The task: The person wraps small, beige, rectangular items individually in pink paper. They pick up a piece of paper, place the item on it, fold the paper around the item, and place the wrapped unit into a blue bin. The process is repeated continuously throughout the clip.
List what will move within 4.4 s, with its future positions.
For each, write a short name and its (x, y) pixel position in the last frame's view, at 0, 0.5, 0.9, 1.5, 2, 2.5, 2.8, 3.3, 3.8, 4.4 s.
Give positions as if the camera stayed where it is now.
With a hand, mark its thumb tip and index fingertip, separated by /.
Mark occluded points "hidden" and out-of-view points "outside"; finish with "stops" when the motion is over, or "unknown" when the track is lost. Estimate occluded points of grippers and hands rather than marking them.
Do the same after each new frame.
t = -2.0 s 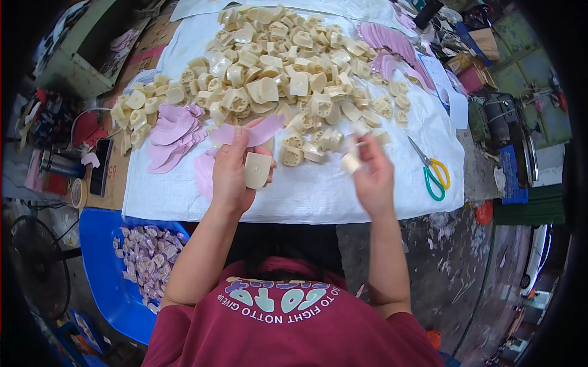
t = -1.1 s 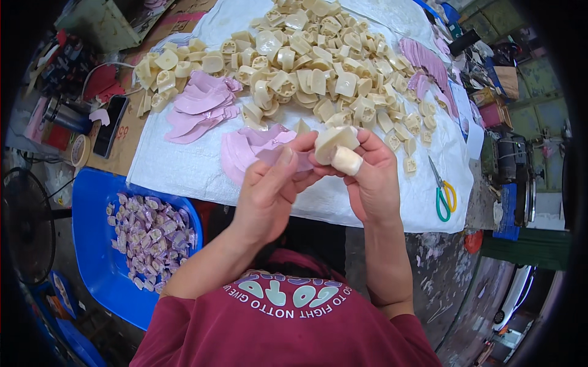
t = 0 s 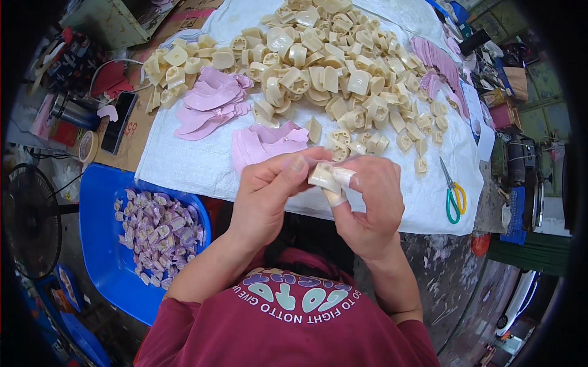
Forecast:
beige plastic heel block: (324, 178) (324, 178) (319, 187) (326, 185) (327, 198) (329, 181) (327, 177) (326, 183) (322, 189) (315, 181)
pink paper strip: (312, 166) (310, 182) (319, 183) (333, 184) (346, 185) (337, 185) (337, 183) (330, 177) (325, 174) (318, 171)
left hand: (303, 162)/(322, 152) (301, 172)/(312, 174) (315, 184)/(317, 181) (316, 178)/(318, 177) (315, 210)/(319, 203) (317, 193)/(329, 186) (321, 185)/(326, 178) (329, 187)/(327, 185) (320, 189)/(322, 180) (304, 147)/(319, 130)
right hand: (339, 188)/(348, 180) (342, 193)/(342, 180) (328, 197)/(334, 190) (316, 193)/(332, 189) (359, 191)/(352, 161) (345, 194)/(338, 178) (344, 190)/(338, 174) (344, 190)/(344, 173) (336, 189)/(341, 180) (328, 181)/(318, 154)

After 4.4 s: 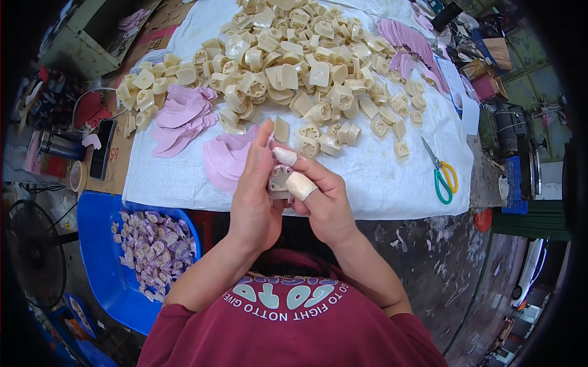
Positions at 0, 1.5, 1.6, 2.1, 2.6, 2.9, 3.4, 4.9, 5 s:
beige plastic heel block: (280, 182) (307, 197) (306, 199) (298, 192) (296, 171) (294, 170) (276, 178) hidden hidden
pink paper strip: (281, 171) (302, 207) (298, 207) (300, 182) (294, 157) (291, 158) (275, 168) hidden hidden
left hand: (260, 149)/(279, 129) (290, 207)/(315, 157) (288, 206)/(309, 159) (291, 205)/(291, 174) (303, 176)/(285, 158) (306, 174)/(284, 158) (280, 187)/(263, 171) (250, 143)/(266, 135) (250, 135)/(270, 126)
right hand: (293, 179)/(279, 154) (317, 175)/(303, 175) (316, 180)/(305, 180) (323, 174)/(307, 167) (317, 151)/(303, 143) (313, 156)/(303, 145) (267, 187)/(269, 158) (402, 156)/(411, 146) (393, 155)/(405, 145)

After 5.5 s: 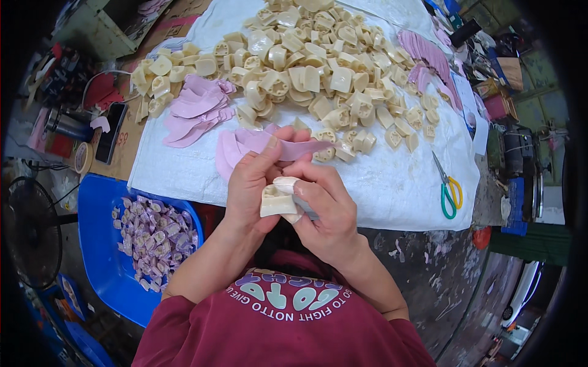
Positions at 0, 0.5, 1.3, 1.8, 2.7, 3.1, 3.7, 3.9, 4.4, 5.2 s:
beige plastic heel block: (277, 201) (289, 184) (294, 172) (295, 182) (304, 178) (281, 164) (309, 177) (306, 168) (301, 173) (306, 185)
pink paper strip: (289, 149) (280, 157) (287, 160) (287, 181) (301, 167) (309, 160) (326, 177) (322, 175) (314, 171) hidden
left hand: (269, 139)/(289, 130) (260, 147)/(290, 132) (272, 164)/(289, 158) (290, 173)/(292, 174) (293, 176)/(299, 171) (282, 178)/(280, 166) (300, 185)/(307, 179) (296, 178)/(305, 172) (301, 175)/(298, 166) (304, 186)/(304, 184)
right hand: (284, 203)/(292, 184) (311, 189)/(323, 174) (321, 186)/(324, 174) (319, 189)/(324, 182) (302, 186)/(313, 183) (308, 177)/(323, 138) (338, 182)/(327, 168) (327, 180)/(320, 163) (327, 182)/(318, 169) (325, 184)/(326, 175)

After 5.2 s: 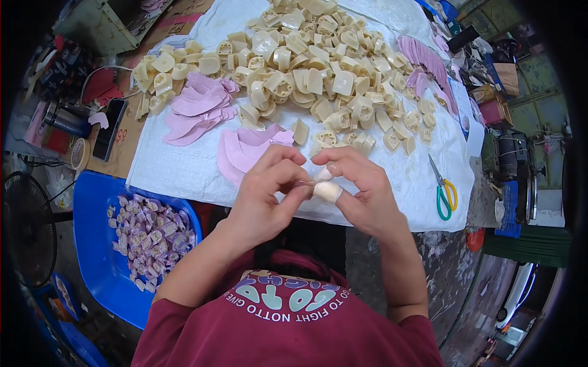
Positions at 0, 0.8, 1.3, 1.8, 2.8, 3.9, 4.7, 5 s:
beige plastic heel block: (311, 183) (295, 180) (296, 172) (310, 181) (307, 190) (304, 167) (308, 176) (311, 178)
pink paper strip: hidden (300, 169) (304, 174) (309, 180) (308, 180) (312, 158) (308, 172) (310, 173)
left hand: (306, 186)/(306, 184) (284, 151)/(298, 133) (288, 149)/(289, 124) (309, 199)/(287, 121) (306, 199)/(300, 174) (296, 161)/(295, 137) (305, 188)/(298, 176) (307, 187)/(306, 176)
right hand: (326, 184)/(328, 175) (307, 175)/(294, 150) (295, 181)/(293, 146) (321, 175)/(304, 144) (328, 173)/(313, 165) (330, 167)/(320, 162) (328, 173)/(326, 174) (327, 175)/(331, 174)

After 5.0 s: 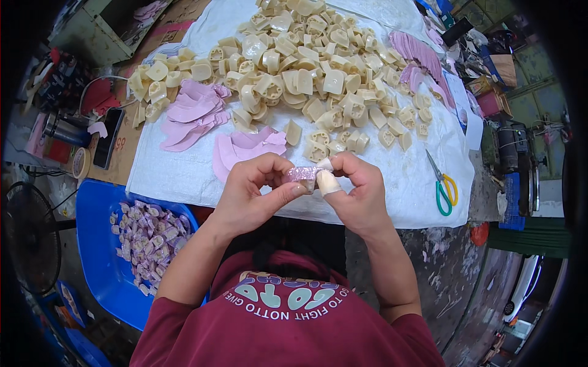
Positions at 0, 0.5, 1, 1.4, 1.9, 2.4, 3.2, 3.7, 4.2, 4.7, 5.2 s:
beige plastic heel block: (304, 179) (302, 179) (158, 215) hidden hidden hidden hidden hidden hidden hidden hidden
pink paper strip: (303, 173) (297, 168) (157, 209) hidden hidden hidden hidden hidden hidden hidden hidden
pink paper strip: hidden hidden (244, 157) (245, 150) (262, 176) (309, 128) (311, 128) (325, 135) (316, 130) (294, 143) (275, 156)
beige plastic heel block: hidden hidden hidden hidden hidden hidden (359, 146) (330, 165) (316, 170) (303, 178) (288, 182)
left hand: (300, 188)/(299, 177) (290, 183)/(292, 166) (156, 222)/(152, 210) (201, 192)/(192, 177) (269, 178)/(277, 169) (304, 121)/(316, 119) (307, 124)/(311, 113) (320, 124)/(334, 123) (306, 122)/(325, 121) (277, 134)/(302, 129) (260, 152)/(283, 137)
right hand: (320, 175)/(324, 174) (312, 197)/(306, 196) (254, 191)/(256, 174) (251, 164)/(252, 155) (300, 191)/(300, 180) (351, 168)/(360, 157) (369, 153)/(372, 137) (329, 180)/(342, 153) (382, 145)/(389, 136) (307, 190)/(304, 171) (300, 185)/(311, 174)

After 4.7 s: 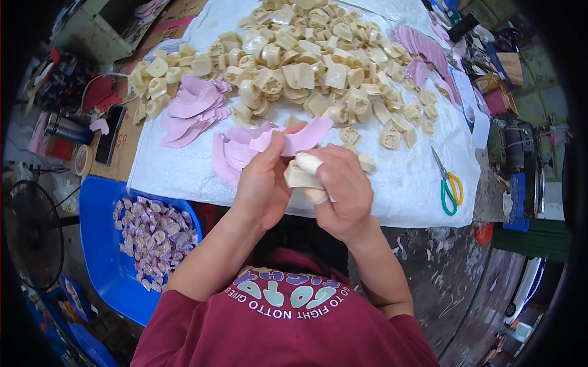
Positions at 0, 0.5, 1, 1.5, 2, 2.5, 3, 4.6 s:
pink paper strip: (294, 139) (272, 153) (269, 159) (289, 167) (287, 187) (293, 190) hidden (303, 192)
beige plastic heel block: (302, 175) (285, 180) (296, 181) (302, 174) (303, 180) (310, 172) (309, 173) (303, 176)
left hand: (276, 130)/(303, 125) (257, 148)/(281, 133) (261, 160)/(292, 139) (280, 168)/(296, 162) (294, 180)/(295, 179) (290, 171)/(298, 171) (295, 175)/(300, 170) (306, 178)/(300, 174)
right hand: (307, 188)/(303, 168) (298, 183)/(309, 172) (306, 187)/(314, 175) (314, 189)/(319, 179) (322, 189)/(320, 182) (304, 184)/(311, 179) (305, 183)/(318, 176) (323, 182)/(321, 175)

